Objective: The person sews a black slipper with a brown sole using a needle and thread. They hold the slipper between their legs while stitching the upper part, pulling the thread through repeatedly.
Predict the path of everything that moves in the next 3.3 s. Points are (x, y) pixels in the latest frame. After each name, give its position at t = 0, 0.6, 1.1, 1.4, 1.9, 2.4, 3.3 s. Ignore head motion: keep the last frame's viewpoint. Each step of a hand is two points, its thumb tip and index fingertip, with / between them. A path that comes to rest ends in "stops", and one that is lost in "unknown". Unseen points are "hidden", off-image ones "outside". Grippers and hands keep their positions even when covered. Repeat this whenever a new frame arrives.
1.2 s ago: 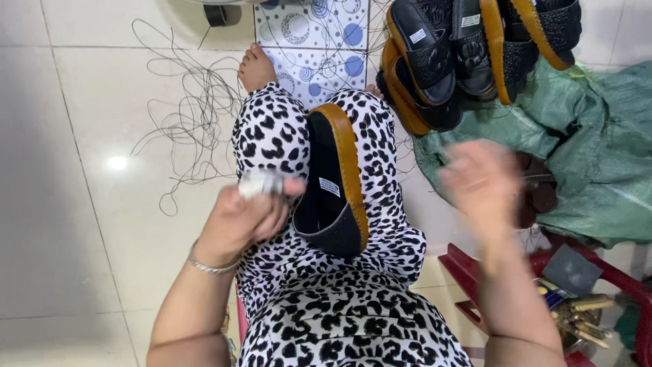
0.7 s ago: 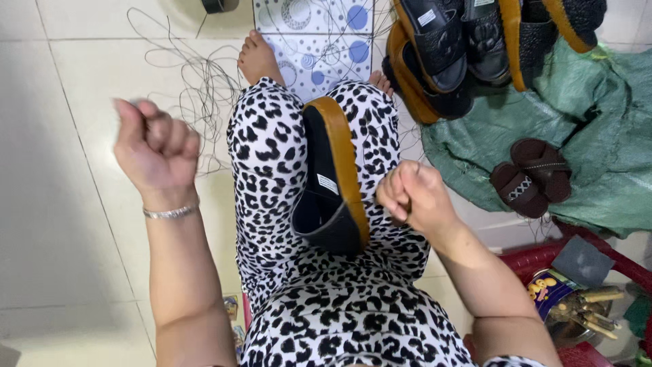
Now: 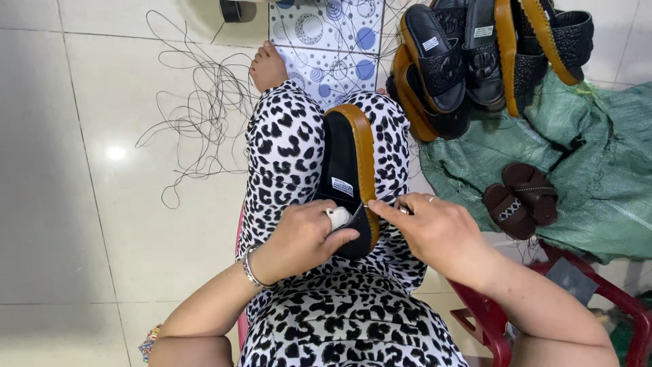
sewing awl with hooked needle: (401, 209) (369, 204) (393, 217) (407, 224) hidden hidden (416, 225)
left hand: (356, 234)/(327, 238) (340, 226)/(337, 225) (329, 200)/(334, 182) (303, 174)/(313, 180) (282, 190)/(289, 186) (331, 214)/(329, 197) (333, 204)/(296, 207)
right hand: (400, 215)/(380, 207) (373, 207)/(372, 196) (457, 223)/(445, 200) (380, 226)/(385, 218) (517, 146)/(513, 145) (449, 168)/(443, 156) (417, 198)/(412, 228)

